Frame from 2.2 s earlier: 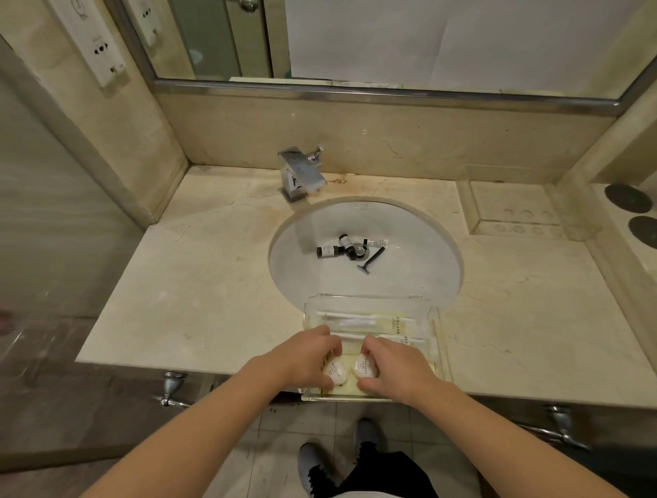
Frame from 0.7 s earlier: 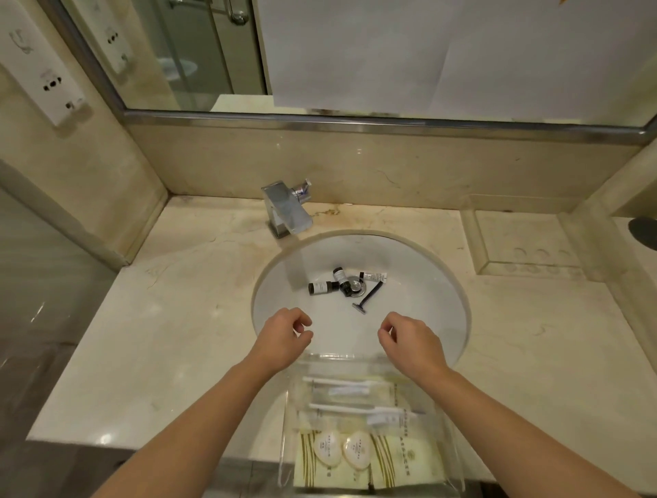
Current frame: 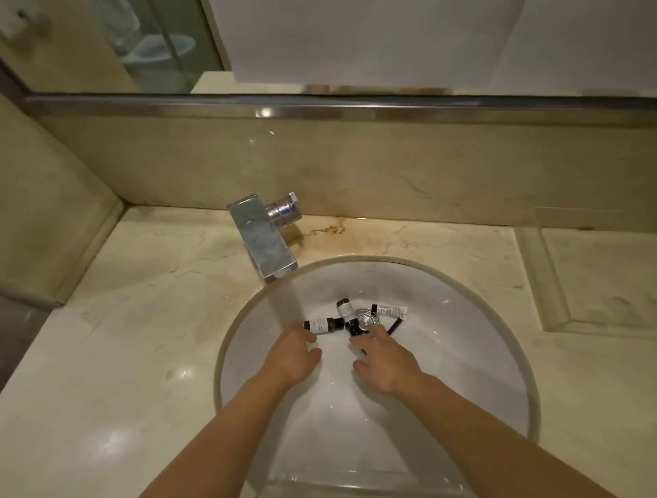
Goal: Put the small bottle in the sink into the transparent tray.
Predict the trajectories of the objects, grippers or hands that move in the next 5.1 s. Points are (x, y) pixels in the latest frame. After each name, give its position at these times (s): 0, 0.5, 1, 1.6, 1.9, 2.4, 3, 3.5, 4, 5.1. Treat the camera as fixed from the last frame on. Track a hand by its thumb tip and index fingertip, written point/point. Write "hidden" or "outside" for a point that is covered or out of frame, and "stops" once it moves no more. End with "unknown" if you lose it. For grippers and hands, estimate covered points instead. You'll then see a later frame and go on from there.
small dark bottle with white label: (322, 325) (321, 326) (314, 351) (311, 357) (309, 378) (314, 490) outside outside outside outside
small dark bottle with white label: (348, 313) (346, 313) (350, 322) (339, 334) (350, 351) (368, 426) outside outside outside outside
left hand: (316, 348)/(314, 338) (314, 351)/(322, 346) (306, 357)/(308, 341) (303, 367)/(303, 350) (301, 390)/(299, 373) outside/(316, 485) outside outside outside outside
right hand: (356, 358)/(351, 339) (355, 346)/(348, 336) (351, 361)/(342, 342) (349, 332)/(352, 330) (364, 340)/(354, 356) (369, 443)/(374, 443) outside outside outside outside

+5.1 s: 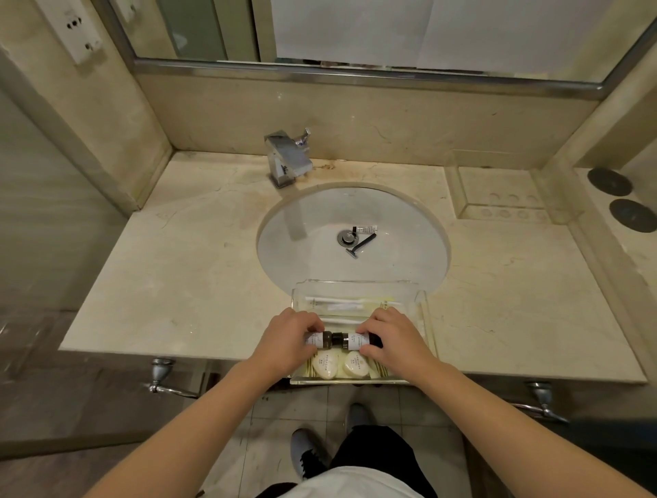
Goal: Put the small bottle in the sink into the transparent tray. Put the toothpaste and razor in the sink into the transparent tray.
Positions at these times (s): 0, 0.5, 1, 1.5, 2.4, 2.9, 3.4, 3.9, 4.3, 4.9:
small white toothpaste tube: (364, 230) (364, 230) (364, 230) (364, 230) (364, 230) (364, 230) (364, 230) (363, 232) (374, 230) (375, 240)
dark disposable razor: (362, 243) (362, 243) (362, 243) (362, 243) (362, 243) (362, 243) (362, 243) (357, 252) (356, 242) (346, 246)
left hand: (315, 342)/(323, 327) (315, 344)/(325, 324) (320, 371)/(330, 345) (323, 371)/(330, 346) (318, 283)/(314, 267) (331, 246)/(329, 241) (351, 235)/(350, 234) (347, 252)/(346, 252) (342, 248)/(344, 244) (332, 248)/(336, 244)
right hand: (358, 346)/(355, 328) (359, 347)/(357, 330) (356, 371)/(355, 354) (349, 372)/(349, 351) (392, 284)/(390, 282) (387, 251)/(386, 251) (377, 244)/(373, 243) (371, 251)/(364, 244) (378, 234)/(377, 232) (370, 235)/(373, 230)

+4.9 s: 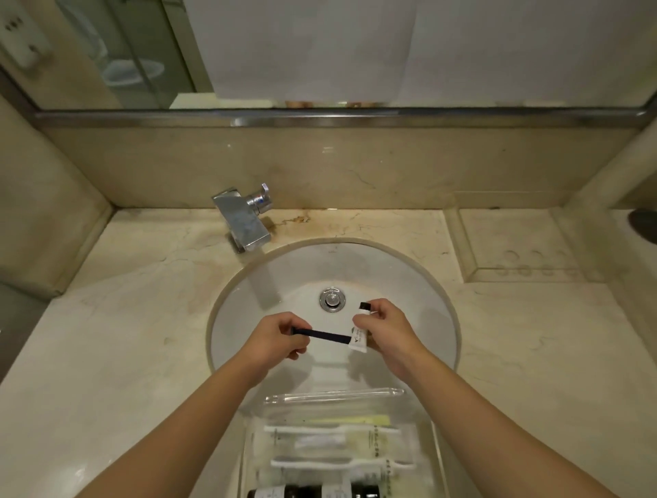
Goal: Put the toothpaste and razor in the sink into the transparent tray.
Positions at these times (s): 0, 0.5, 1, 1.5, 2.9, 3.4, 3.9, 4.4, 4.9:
small white toothpaste tube: (360, 329) (353, 379) (381, 449) outside outside stops
dark disposable razor: (322, 335) (331, 384) (316, 431) (322, 452) (397, 497) outside outside outside outside
left hand: (304, 342)/(308, 336) (307, 382)/(319, 377) (297, 425)/(303, 423) (301, 451)/(309, 443) (374, 496)/(370, 431) outside outside (336, 491)/(348, 490) outside
right hand: (353, 321)/(357, 312) (363, 366)/(355, 357) (382, 439)/(375, 433) outside (392, 496)/outside (409, 482)/outside outside outside outside

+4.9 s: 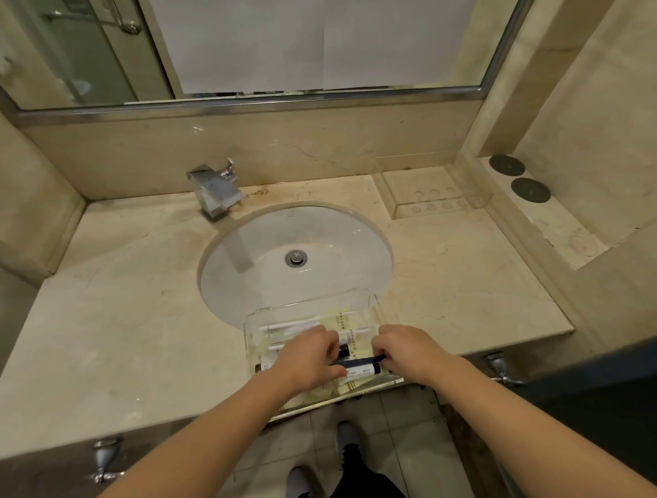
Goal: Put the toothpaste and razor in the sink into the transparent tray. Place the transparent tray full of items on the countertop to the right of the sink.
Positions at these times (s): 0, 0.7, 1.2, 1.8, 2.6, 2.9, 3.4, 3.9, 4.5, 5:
dark disposable razor: (359, 361) (352, 359) (356, 363) (570, 127) stops
transparent tray of toiletries: (320, 351) (320, 351) (320, 351) (320, 351) (324, 345) (335, 309) (410, 252) (459, 240) (453, 233) (438, 233)
left hand: (346, 369)/(333, 356) (332, 366)/(334, 362) (334, 368)/(339, 366) (266, 323)/(264, 312) (252, 336)/(258, 340) (266, 305)/(278, 296) (347, 249)/(355, 242) (407, 226)/(410, 225) (399, 223)/(406, 221) (382, 226)/(379, 225)
right hand: (383, 354)/(377, 354) (375, 367)/(367, 355) (366, 372)/(361, 356) (367, 343)/(369, 339) (391, 320)/(393, 335) (400, 295)/(401, 307) (459, 248)/(462, 257) (497, 247)/(496, 256) (493, 243)/(495, 248) (482, 237)/(474, 241)

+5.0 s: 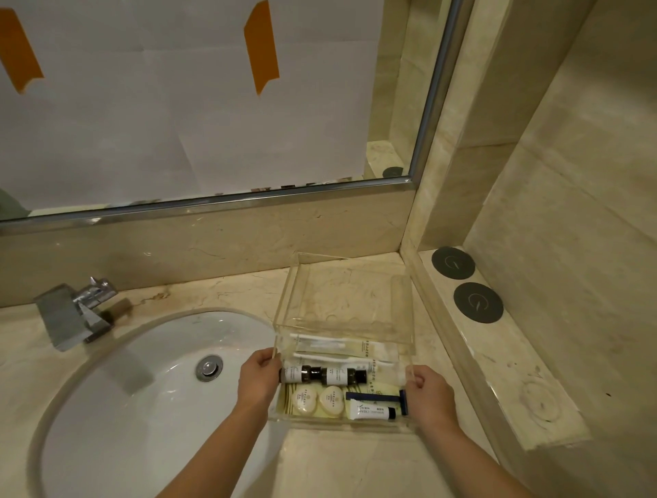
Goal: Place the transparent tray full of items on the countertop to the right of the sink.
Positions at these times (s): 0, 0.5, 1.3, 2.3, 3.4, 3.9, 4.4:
transparent tray of toiletries: (344, 377) (340, 367) (337, 359) (343, 321) (362, 300) (361, 286) (360, 287)
clear acrylic tray holder: (347, 298) (347, 300) (348, 300) (348, 299) (359, 293) (357, 281) (357, 281)
left hand: (281, 358)/(281, 353) (276, 352)/(277, 347) (277, 371)/(277, 377) (291, 336)/(282, 337) (323, 326)/(316, 330) (329, 313)/(319, 319) (316, 324)/(313, 319)
right hand: (411, 373)/(403, 376) (406, 376)/(401, 372) (400, 379)/(394, 401) (392, 351)/(388, 361) (391, 317)/(417, 305) (386, 305)/(402, 291) (378, 302)/(410, 293)

